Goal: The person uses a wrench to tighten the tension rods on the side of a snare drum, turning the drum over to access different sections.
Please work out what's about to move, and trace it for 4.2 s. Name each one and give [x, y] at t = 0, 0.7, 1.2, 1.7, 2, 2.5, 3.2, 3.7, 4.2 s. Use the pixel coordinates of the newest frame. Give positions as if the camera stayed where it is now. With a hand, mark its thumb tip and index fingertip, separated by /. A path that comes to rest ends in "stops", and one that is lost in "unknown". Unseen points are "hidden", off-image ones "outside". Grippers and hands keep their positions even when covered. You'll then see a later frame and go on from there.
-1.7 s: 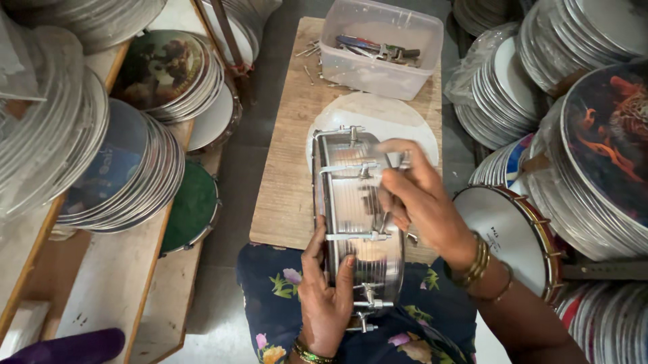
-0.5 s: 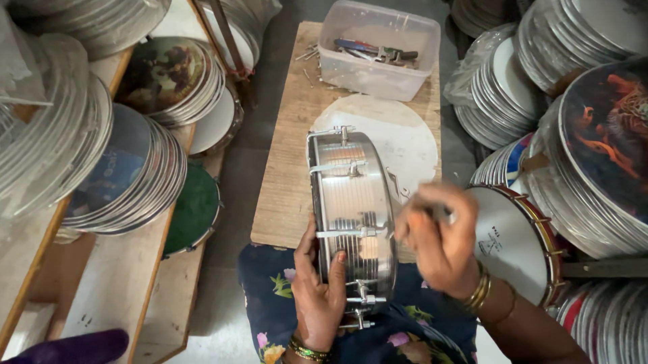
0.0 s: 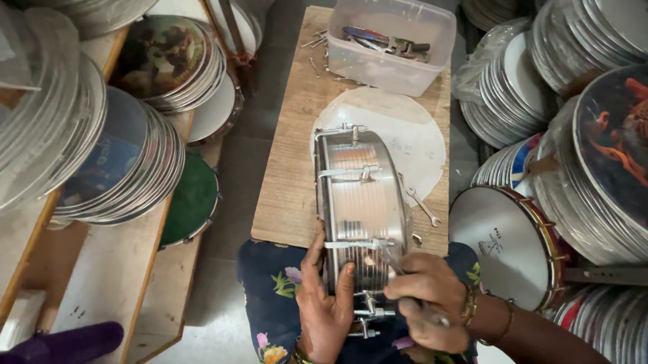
steel combination wrench: [412, 286] [401, 212] [404, 260] [399, 212] [435, 232] [421, 232] [418, 261] [402, 200] [426, 262]
left hand: [348, 263]/[319, 229] [351, 264]/[319, 227] [350, 263]/[317, 223] [348, 262]/[319, 219] [347, 265]/[318, 224] [353, 261]/[326, 220] [354, 262]/[324, 219] [357, 265]/[330, 222] [351, 262]/[322, 220]
right hand: [399, 292]/[420, 326] [399, 207]/[394, 180] [402, 273]/[400, 270] [393, 201]/[387, 175] [428, 226]/[437, 198] [412, 232]/[419, 209] [401, 268]/[426, 269] [396, 179]/[384, 161] [419, 258]/[437, 248]

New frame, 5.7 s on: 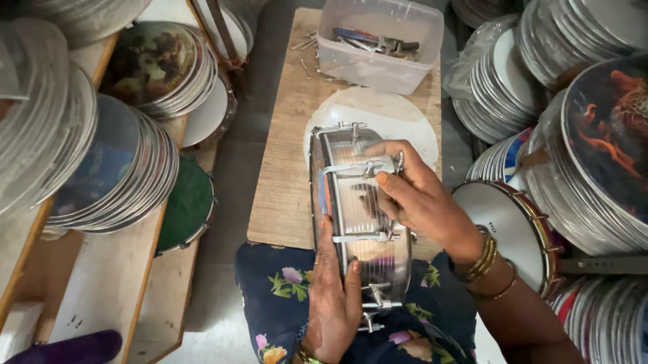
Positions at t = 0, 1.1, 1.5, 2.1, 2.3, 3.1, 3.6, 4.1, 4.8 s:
silver metal snare drum: [360, 220] [363, 218] [357, 214] [358, 208] [359, 215] [351, 226] [324, 238] [301, 243] [326, 227]
steel combination wrench: [394, 194] [397, 192] [414, 248] [402, 197] [400, 201] [379, 239] [410, 189] hidden hidden
left hand: [351, 263]/[321, 221] [352, 262]/[324, 219] [352, 257]/[318, 215] [352, 254]/[321, 211] [351, 255]/[320, 212] [314, 206]/[295, 171] [271, 236]/[250, 201] [239, 259]/[218, 225] [276, 278]/[246, 244]
right hand: [378, 173]/[366, 156] [384, 177]/[373, 153] [402, 245]/[431, 241] [391, 197]/[392, 167] [390, 192]/[389, 162] [372, 245]/[372, 221] [414, 181]/[396, 168] [371, 222]/[361, 226] [363, 202]/[357, 197]

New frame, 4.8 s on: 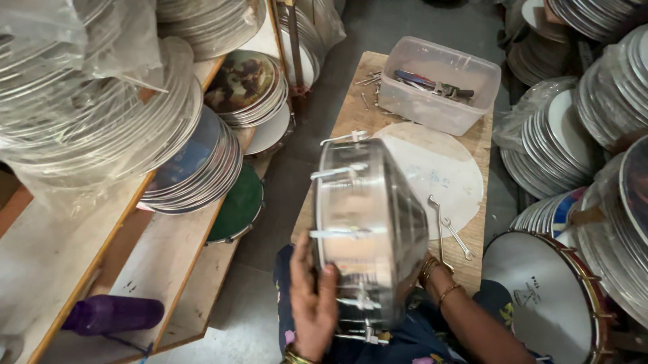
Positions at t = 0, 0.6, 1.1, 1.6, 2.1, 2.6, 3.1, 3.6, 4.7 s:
silver metal snare drum: [368, 238] [394, 240] [402, 225] [414, 221] [414, 218] [414, 222] [417, 223] [415, 220] [419, 218]
steel combination wrench: hidden hidden [517, 250] [490, 266] [484, 238] [498, 272] [454, 217] [473, 264] [471, 226]
left hand: [329, 267]/[306, 233] [371, 274]/[348, 233] [375, 243]/[365, 205] [400, 250]/[391, 208] [408, 255]/[398, 213] [407, 258]/[397, 217] [411, 258]/[401, 215] stops
right hand: [401, 223]/[394, 217] [432, 234]/[427, 228] [533, 230]/[533, 214] [495, 266]/[512, 260] [487, 226]/[493, 214] [516, 297]/[498, 274] [455, 192]/[448, 185] [474, 281]/[471, 274] [465, 221]/[466, 202]

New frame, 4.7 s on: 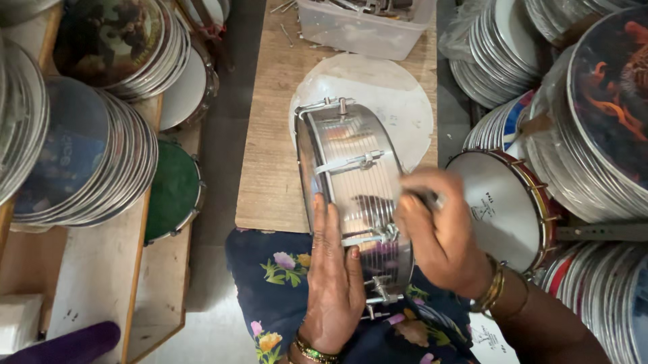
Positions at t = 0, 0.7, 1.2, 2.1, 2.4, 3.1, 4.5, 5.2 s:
steel combination wrench: [415, 210] [402, 252] [423, 199] [402, 206] [402, 259] [393, 192] [416, 271] [392, 193]
right hand: [408, 204]/[406, 181] [403, 253]/[409, 250] [419, 187]/[419, 162] [403, 200]/[399, 176] [405, 273]/[412, 275] [388, 164]/[374, 149] [408, 277]/[424, 287] [386, 174]/[372, 147]

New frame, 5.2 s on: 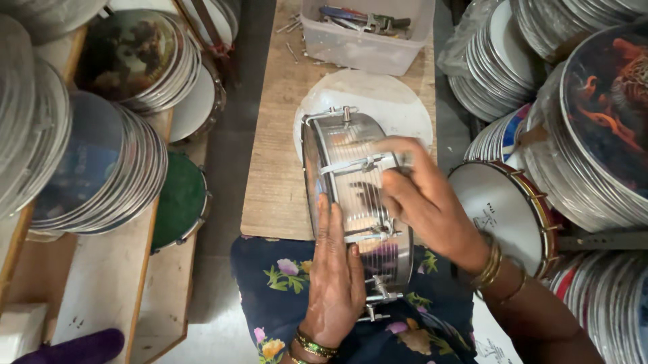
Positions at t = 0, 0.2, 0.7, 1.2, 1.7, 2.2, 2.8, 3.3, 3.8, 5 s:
silver metal snare drum: [358, 209] [358, 207] [356, 202] [359, 210] [353, 199] [353, 206] [347, 225] [354, 233] [357, 230] [357, 229]
steel combination wrench: [395, 192] [435, 238] [425, 224] [447, 242] [414, 253] [397, 195] [382, 204] [429, 206] [419, 151] [388, 210]
left hand: [351, 250]/[332, 206] [350, 250]/[331, 207] [352, 243]/[334, 201] [347, 249]/[330, 204] [346, 244]/[330, 201] [344, 241]/[320, 198] [318, 202]/[290, 168] [331, 216]/[304, 180] [333, 231]/[307, 193] [335, 230]/[308, 191]
right hand: [388, 175]/[375, 150] [427, 231]/[432, 218] [415, 212]/[423, 189] [433, 233]/[443, 219] [408, 257]/[406, 254] [387, 186]/[385, 151] [377, 192]/[380, 159] [437, 208]/[454, 164] [426, 125]/[425, 95] [383, 221]/[382, 228]

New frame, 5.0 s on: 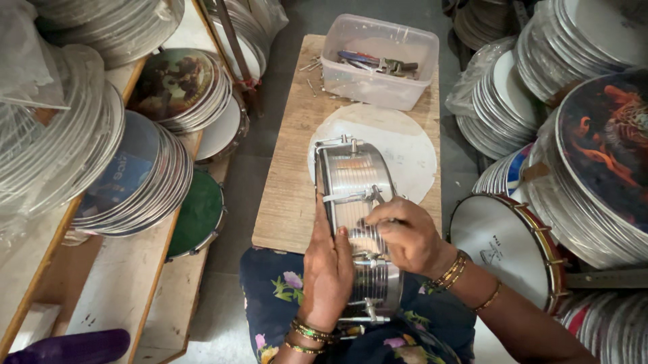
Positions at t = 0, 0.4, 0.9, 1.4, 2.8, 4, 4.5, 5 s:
steel combination wrench: [388, 212] [385, 209] [390, 153] [383, 209] [389, 219] [432, 173] [430, 180] [425, 193]
left hand: [339, 231]/[317, 194] [340, 230]/[316, 193] [341, 233]/[324, 202] [338, 232]/[321, 202] [340, 233]/[318, 201] [340, 233]/[295, 195] [334, 231]/[302, 193] [335, 228]/[304, 188]
right hand: [383, 223]/[381, 227] [386, 211]/[382, 205] [385, 134]/[379, 115] [383, 224]/[387, 222] [381, 226]/[375, 217] [442, 162]/[438, 134] [439, 170]/[435, 140] [430, 188]/[436, 158]

